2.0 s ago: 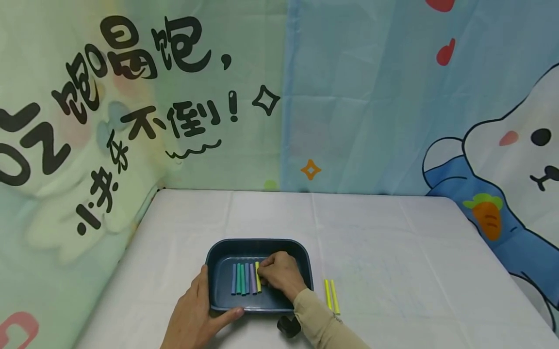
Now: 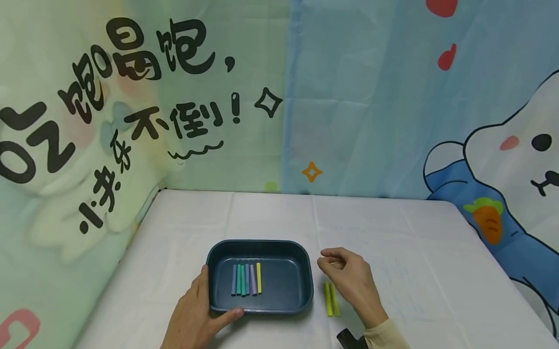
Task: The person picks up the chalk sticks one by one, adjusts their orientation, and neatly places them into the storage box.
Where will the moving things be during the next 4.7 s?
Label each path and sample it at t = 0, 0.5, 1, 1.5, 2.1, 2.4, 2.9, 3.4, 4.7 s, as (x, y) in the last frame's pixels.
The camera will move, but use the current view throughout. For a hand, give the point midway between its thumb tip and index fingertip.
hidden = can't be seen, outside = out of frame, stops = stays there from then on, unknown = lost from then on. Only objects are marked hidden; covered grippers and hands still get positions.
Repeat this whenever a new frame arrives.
yellow chalk stick: (335, 300) (335, 300) (336, 301) (335, 302) (337, 302) (337, 299) (333, 293) (324, 281) (300, 267)
right hand: (335, 250) (348, 267) (351, 279) (350, 283) (350, 284) (351, 281) (348, 274) (340, 263) (317, 250)

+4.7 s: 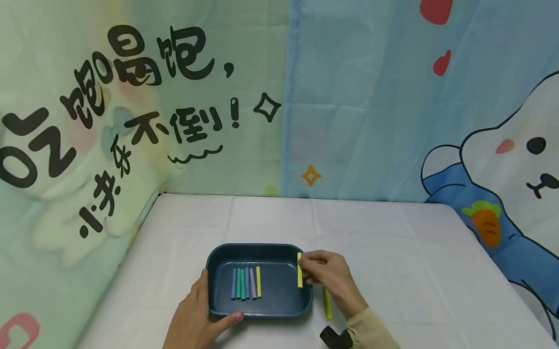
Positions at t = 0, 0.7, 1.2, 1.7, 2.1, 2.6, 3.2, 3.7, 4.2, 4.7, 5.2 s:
yellow chalk stick: (300, 270) (279, 267) (269, 269) (265, 274) (263, 280) stops
right hand: (316, 253) (297, 250) (288, 253) (285, 259) (283, 264) (282, 269) (283, 262) (290, 257) (302, 255) (328, 252) (346, 268)

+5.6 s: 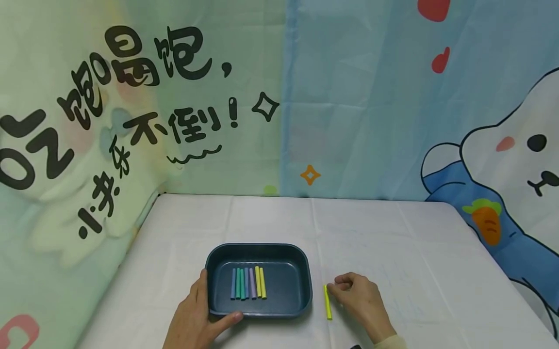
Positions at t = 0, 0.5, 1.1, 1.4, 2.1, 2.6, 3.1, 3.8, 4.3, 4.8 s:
yellow chalk stick: (328, 302) (326, 302) (323, 302) (324, 302) (324, 298) (322, 292) (321, 288) (312, 276) (297, 270) (279, 268)
right hand: (347, 277) (345, 282) (340, 284) (340, 284) (339, 278) (336, 271) (335, 267) (327, 256) (314, 251) (297, 251)

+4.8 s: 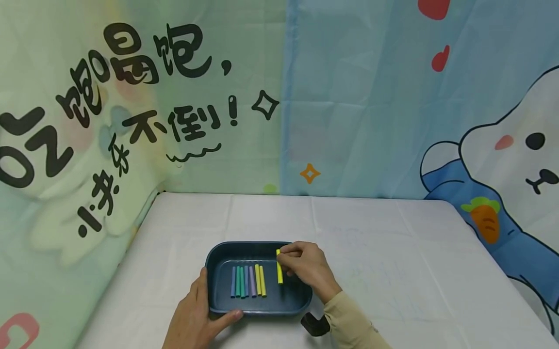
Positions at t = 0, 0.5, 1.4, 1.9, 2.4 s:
yellow chalk stick: (279, 267) (269, 272) (267, 280) stops
right hand: (297, 250) (288, 256) (286, 264) (285, 257) (289, 236)

